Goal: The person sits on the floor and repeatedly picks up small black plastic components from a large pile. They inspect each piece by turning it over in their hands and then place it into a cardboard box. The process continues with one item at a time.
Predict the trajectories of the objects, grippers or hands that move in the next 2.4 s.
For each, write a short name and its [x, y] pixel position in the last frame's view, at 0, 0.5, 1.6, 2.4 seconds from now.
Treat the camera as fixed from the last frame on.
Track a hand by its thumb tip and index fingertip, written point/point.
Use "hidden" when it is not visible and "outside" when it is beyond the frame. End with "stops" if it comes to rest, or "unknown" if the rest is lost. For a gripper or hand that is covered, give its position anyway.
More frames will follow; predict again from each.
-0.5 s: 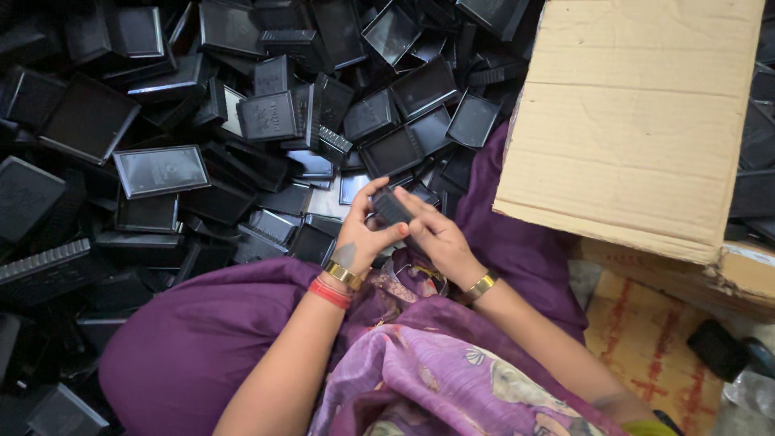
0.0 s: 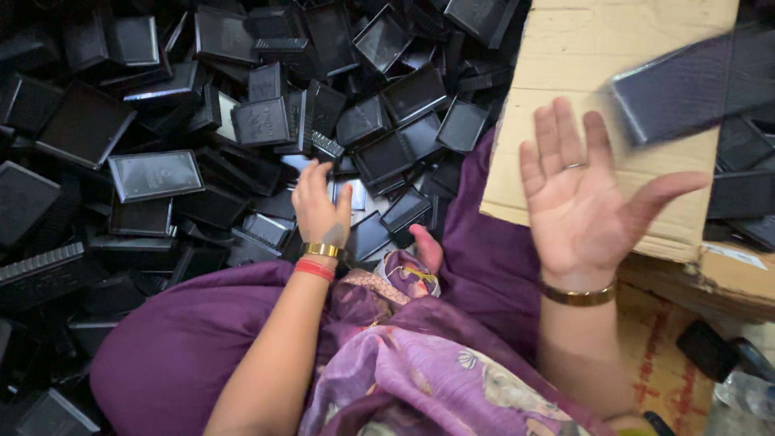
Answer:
black ribbed plastic piece: [327, 147] [336, 151] [412, 212] [407, 196]
flat black plastic lid: hidden hidden [340, 218] [337, 197]
left hand: [343, 184]/[329, 165] [323, 175]/[310, 162] [349, 222]/[298, 193] [352, 220]/[319, 177]
right hand: [623, 173]/[560, 127] [394, 230]/[385, 207] [425, 261]/[413, 216] [423, 202]/[410, 185]

